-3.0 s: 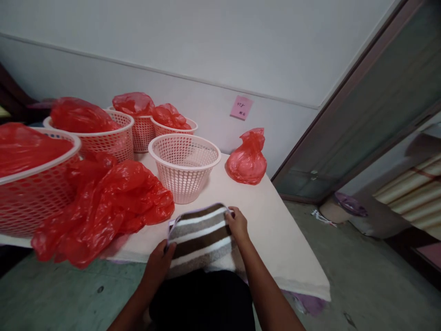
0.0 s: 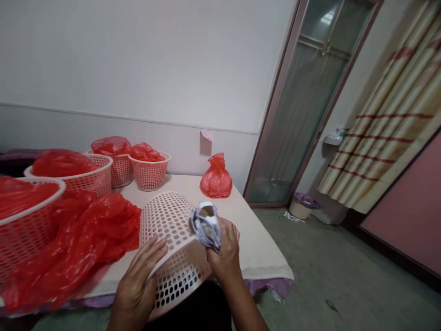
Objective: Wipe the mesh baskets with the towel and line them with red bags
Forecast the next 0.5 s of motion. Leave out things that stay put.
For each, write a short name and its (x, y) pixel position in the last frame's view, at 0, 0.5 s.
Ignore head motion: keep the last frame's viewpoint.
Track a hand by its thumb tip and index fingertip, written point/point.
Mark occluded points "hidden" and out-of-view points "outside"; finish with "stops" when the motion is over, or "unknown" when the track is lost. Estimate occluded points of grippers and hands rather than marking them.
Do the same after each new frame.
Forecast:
striped towel: (206, 226) (214, 271)
empty pink mesh basket: (176, 248) (166, 252)
right hand: (214, 243)/(213, 219) (217, 261)/(218, 257)

